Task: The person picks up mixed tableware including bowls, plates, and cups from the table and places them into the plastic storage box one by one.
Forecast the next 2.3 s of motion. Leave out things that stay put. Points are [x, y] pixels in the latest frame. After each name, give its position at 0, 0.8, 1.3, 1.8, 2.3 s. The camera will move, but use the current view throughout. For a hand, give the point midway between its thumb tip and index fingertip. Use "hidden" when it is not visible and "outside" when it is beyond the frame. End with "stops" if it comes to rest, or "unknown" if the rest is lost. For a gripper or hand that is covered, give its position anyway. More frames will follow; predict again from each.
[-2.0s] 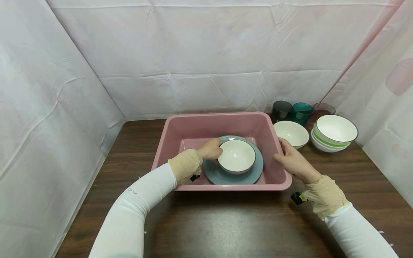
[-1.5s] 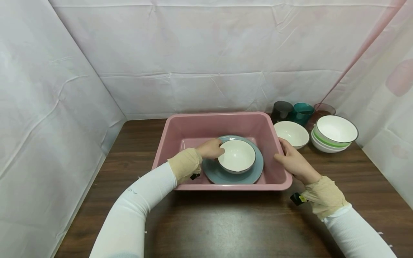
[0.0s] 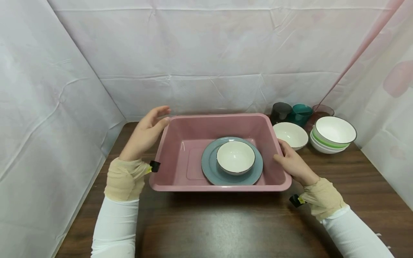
left hand: [168, 113] [163, 151] stops
right hand: [274, 147] [274, 147] [274, 147] [299, 137] [313, 137]

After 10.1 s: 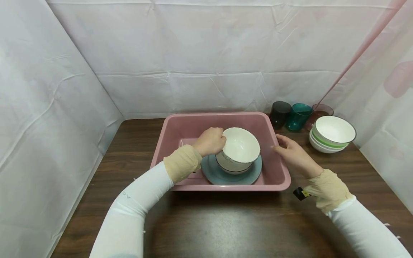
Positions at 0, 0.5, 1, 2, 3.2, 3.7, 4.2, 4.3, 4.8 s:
left hand: [223, 136] [221, 142] [220, 146] [220, 149] [216, 113] [186, 104] [158, 121] [156, 127] [158, 139]

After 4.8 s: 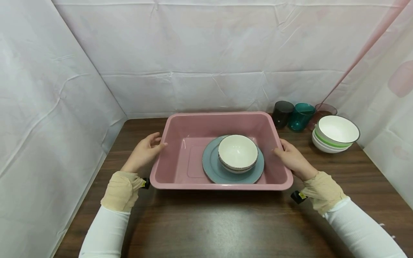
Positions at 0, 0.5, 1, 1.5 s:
left hand: [161, 138] [164, 150] stops
right hand: [273, 145] [273, 145] [275, 141] [301, 125]

